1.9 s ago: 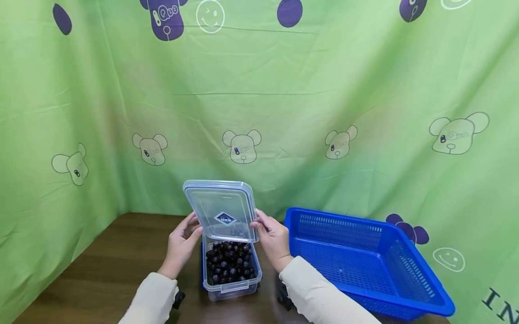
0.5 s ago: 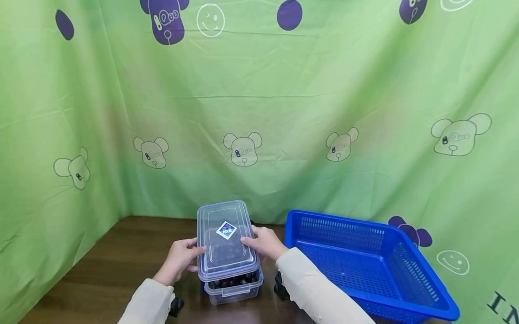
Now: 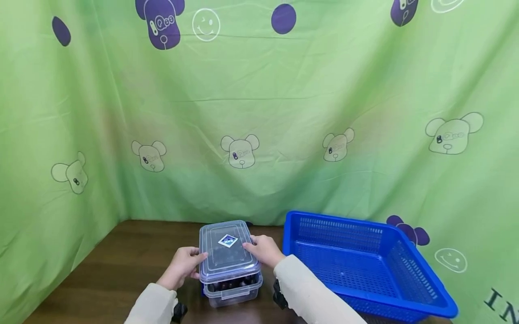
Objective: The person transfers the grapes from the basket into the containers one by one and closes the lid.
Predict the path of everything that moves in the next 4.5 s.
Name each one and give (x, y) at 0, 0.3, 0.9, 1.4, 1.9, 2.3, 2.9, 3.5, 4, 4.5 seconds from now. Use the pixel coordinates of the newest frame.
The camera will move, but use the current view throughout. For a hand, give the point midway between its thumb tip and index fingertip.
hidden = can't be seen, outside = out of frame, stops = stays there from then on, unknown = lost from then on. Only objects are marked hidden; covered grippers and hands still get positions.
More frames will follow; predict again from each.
left hand: (220, 254) (220, 256) (223, 259) (223, 261) stops
right hand: (257, 241) (258, 242) (261, 247) (264, 250) (265, 253) (264, 253) (268, 252) (270, 251) (265, 255) (264, 256)

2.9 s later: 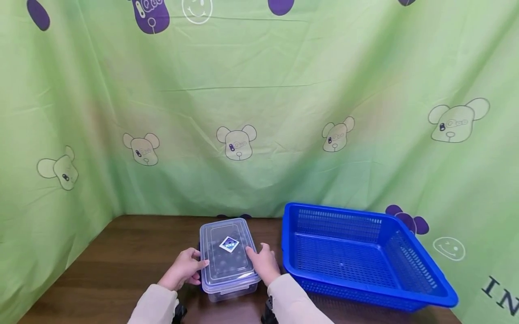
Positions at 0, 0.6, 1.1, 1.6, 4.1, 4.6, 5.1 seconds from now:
left hand: (218, 261) (218, 261) (218, 260) (218, 259) (222, 263) (188, 256) (162, 239)
right hand: (267, 246) (269, 245) (264, 249) (263, 250) (265, 247) (307, 221) (339, 233)

